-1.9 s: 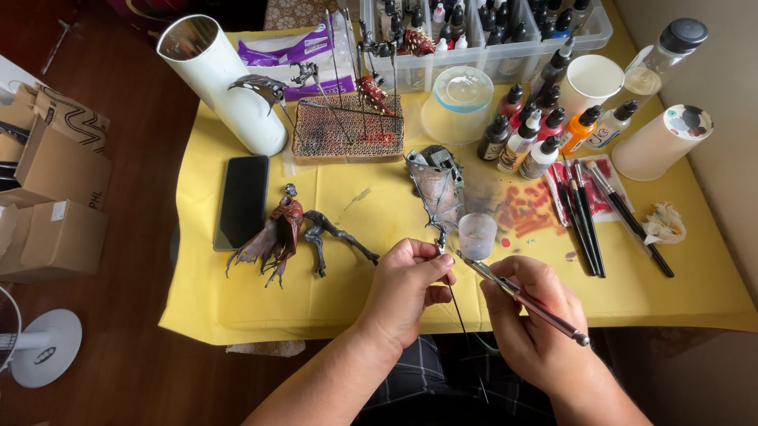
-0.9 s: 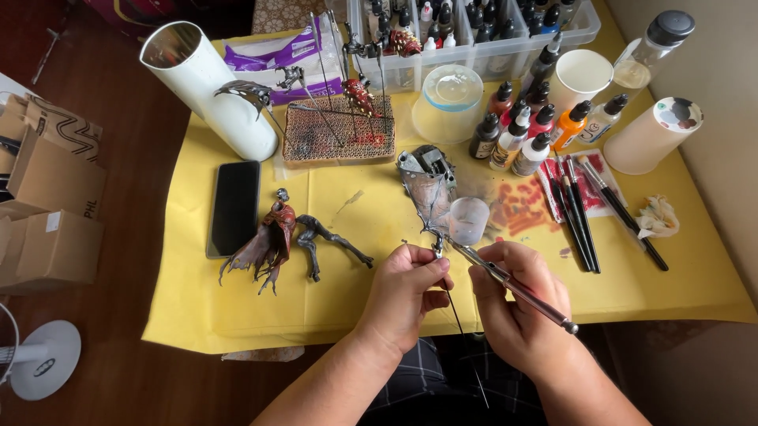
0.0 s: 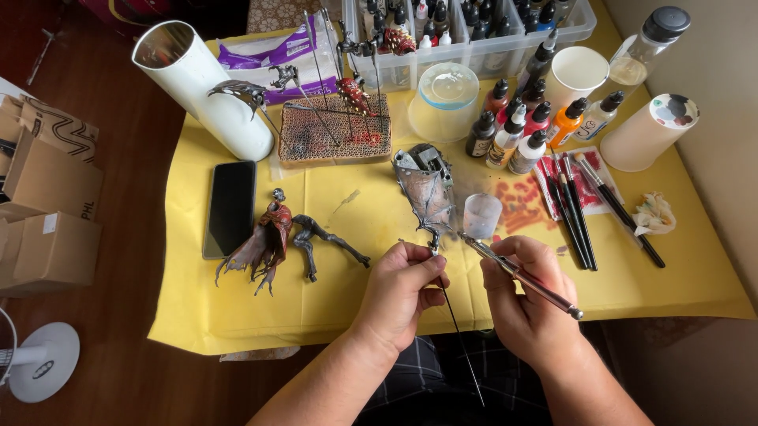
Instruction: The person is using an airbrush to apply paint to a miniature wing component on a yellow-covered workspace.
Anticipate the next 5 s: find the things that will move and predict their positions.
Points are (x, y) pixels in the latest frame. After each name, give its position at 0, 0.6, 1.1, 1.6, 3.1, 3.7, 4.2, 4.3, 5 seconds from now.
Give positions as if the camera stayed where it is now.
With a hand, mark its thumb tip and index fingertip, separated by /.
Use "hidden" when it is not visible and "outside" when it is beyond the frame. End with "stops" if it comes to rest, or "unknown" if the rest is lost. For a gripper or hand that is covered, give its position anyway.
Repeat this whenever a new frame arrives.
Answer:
miniature bat wing on a clip rod: (429, 199) (428, 198) (430, 199) (431, 200) (440, 211) stops
airbrush with translucent paint cup: (513, 270) (514, 273) (508, 267) (519, 259) (514, 276) (528, 261) (537, 238) (540, 234) (509, 304)
left hand: (441, 260)/(431, 260) (441, 259)/(430, 260) (443, 261)/(433, 259) (444, 260)/(431, 261) (440, 274)/(427, 272) stops
right hand: (489, 264)/(501, 252) (490, 270)/(495, 244) (483, 261)/(494, 249) (495, 250)/(506, 240) (488, 271)/(497, 260) (500, 252)/(513, 240) (514, 229)/(525, 219) (515, 224)/(525, 216) (479, 295)/(486, 270)

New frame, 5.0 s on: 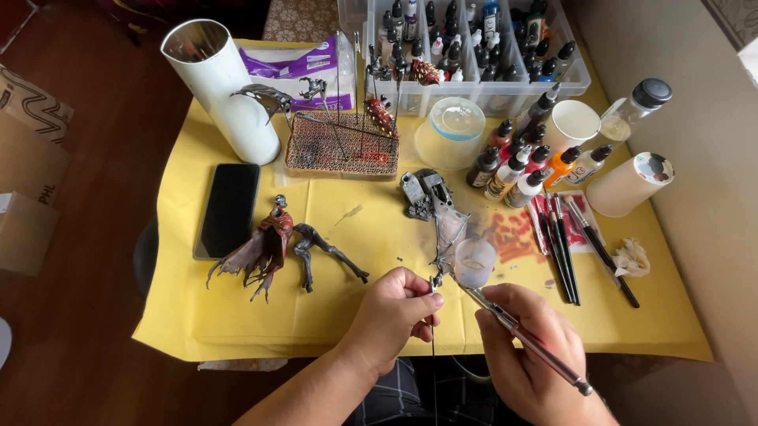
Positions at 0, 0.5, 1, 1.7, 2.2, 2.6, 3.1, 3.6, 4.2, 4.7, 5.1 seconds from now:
miniature bat wing on a clip rod: (449, 232) (451, 233) (452, 234) (475, 248) (457, 269) (457, 269) (458, 269) (455, 262) (430, 243) (465, 240) (472, 243)
airbrush with translucent paint cup: (514, 328) (517, 315) (516, 291) (596, 296) (587, 335) (583, 323) (592, 305) (582, 306) (613, 324) (540, 332) (511, 319)
left hand: (438, 296)/(427, 296) (440, 297)/(429, 297) (442, 300)/(430, 298) (431, 298)/(425, 297) (380, 285)/(375, 285) (381, 286)/(378, 285) (382, 285)/(378, 285) (383, 283)/(378, 281) (383, 260)/(379, 256) (409, 261)/(408, 261) (406, 266)/(419, 269)
right hand: (485, 317)/(493, 293) (488, 300)/(498, 289) (490, 280)/(504, 268) (570, 284)/(586, 260) (553, 327)/(560, 302) (549, 314)/(564, 297) (564, 294)/(578, 283) (555, 296)/(568, 283) (586, 313)/(599, 292) (514, 325)/(519, 299) (484, 309)/(489, 293)

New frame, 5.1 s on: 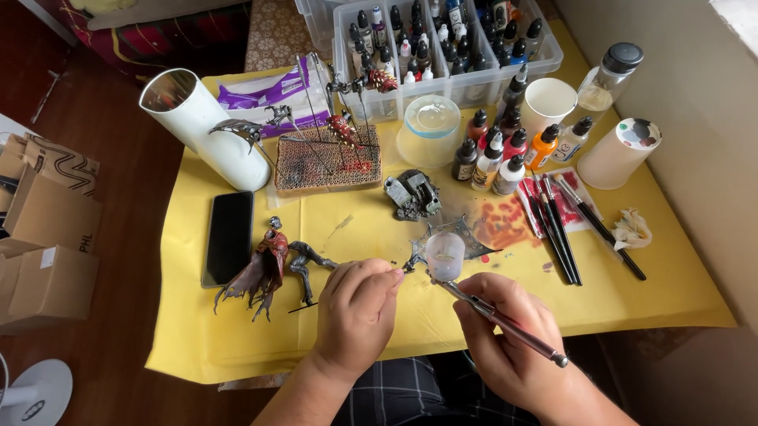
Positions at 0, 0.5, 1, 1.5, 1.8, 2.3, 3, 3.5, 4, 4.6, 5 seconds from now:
airbrush with translucent paint cup: (489, 314) (493, 311) (493, 307) (494, 307) (492, 308) (499, 306) (502, 306) (500, 303) (501, 301) (500, 309) (504, 305)
right hand: (462, 307)/(465, 291) (465, 303)/(473, 287) (467, 301)/(477, 286) (471, 303)/(479, 290) (468, 304)/(476, 287) (477, 302)/(482, 288) (478, 304)/(481, 279) (477, 300)/(484, 282) (476, 296)/(485, 281) (479, 306)/(480, 287) (480, 299)/(489, 285)

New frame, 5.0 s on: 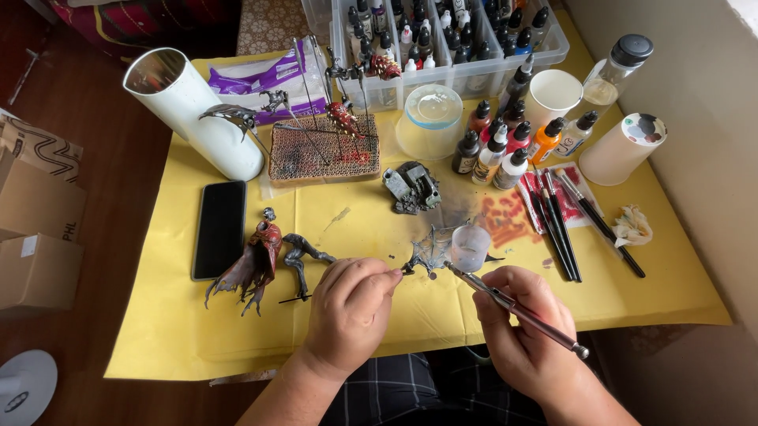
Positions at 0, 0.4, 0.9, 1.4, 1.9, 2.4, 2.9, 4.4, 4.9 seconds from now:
miniature bat wing on a clip rod: (441, 246) (446, 250) (447, 251) (442, 246) (445, 246) (448, 247) (448, 248) (411, 254) (423, 233)
airbrush with translucent paint cup: (507, 303) (515, 294) (519, 290) (514, 308) (521, 301) (538, 286) (550, 277) (516, 295) (500, 315)
left hand: (380, 272)/(394, 276) (385, 274)/(397, 279) (382, 276)/(397, 279) (379, 271)/(393, 275) (381, 271)/(395, 277) (380, 272)/(396, 277) (380, 271)/(394, 277) (382, 268)/(378, 259) (399, 281)/(395, 280)
right hand: (482, 297)/(491, 283) (491, 286)/(501, 276) (493, 276)/(500, 270) (489, 305)/(495, 284) (496, 294)/(505, 283) (512, 275)/(523, 265) (524, 266)/(538, 256) (495, 294)/(498, 274) (478, 313)/(480, 290)

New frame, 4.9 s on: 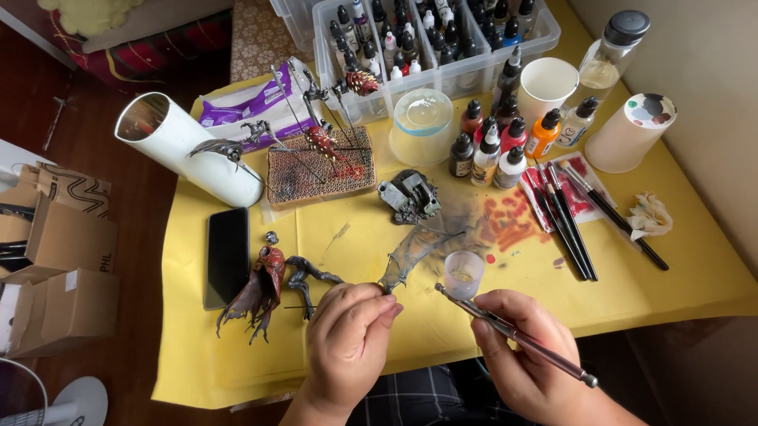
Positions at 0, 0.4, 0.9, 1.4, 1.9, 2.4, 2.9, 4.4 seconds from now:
miniature bat wing on a clip rod: (415, 250) (415, 250) (417, 249) (417, 250) (417, 250) (393, 242) (317, 208) (184, 165)
airbrush with translucent paint cup: (505, 328) (498, 330) (516, 313) (537, 299) (558, 294) (553, 290) (546, 280) (539, 280)
left hand: (394, 301)/(389, 302) (399, 300)/(393, 301) (399, 301)/(393, 302) (399, 301)/(394, 304) (400, 302)/(392, 304) (367, 294)/(362, 292) (289, 276)/(274, 269) (221, 222)/(197, 225)
right hand: (481, 327)/(482, 302) (472, 328)/(480, 308) (491, 308)/(502, 291) (510, 292)/(523, 278) (531, 285)/(546, 273) (530, 284)/(544, 265) (526, 278)/(538, 260) (518, 280)/(527, 258)

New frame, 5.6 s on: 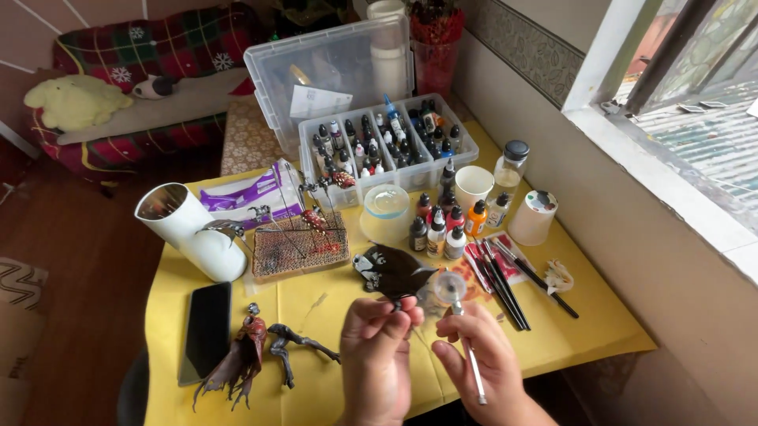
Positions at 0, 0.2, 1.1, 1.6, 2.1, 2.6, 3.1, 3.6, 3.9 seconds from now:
miniature bat wing on a clip rod: (398, 272) (400, 266) (378, 268) (381, 269) (382, 264) (388, 265) (408, 257) (422, 252) (304, 252)
airbrush with translucent paint cup: (465, 340) (454, 336) (450, 331) (444, 322) (443, 323) (447, 325) (458, 328) (463, 330) (467, 331)
left hand: (402, 317)/(388, 312) (408, 312)/(394, 306) (397, 305)/(397, 301) (404, 305)/(409, 297) (403, 304)/(411, 302) (408, 306)/(414, 302) (422, 303)/(422, 306) (429, 312)/(426, 311) (318, 308)/(326, 302)
right hand: (436, 347)/(440, 330) (423, 336)/(429, 323) (429, 322)/(427, 316) (418, 312)/(426, 304) (418, 313)/(424, 304) (421, 314)/(431, 305) (433, 310)/(440, 306) (433, 313)/(446, 308) (433, 324)/(448, 309)

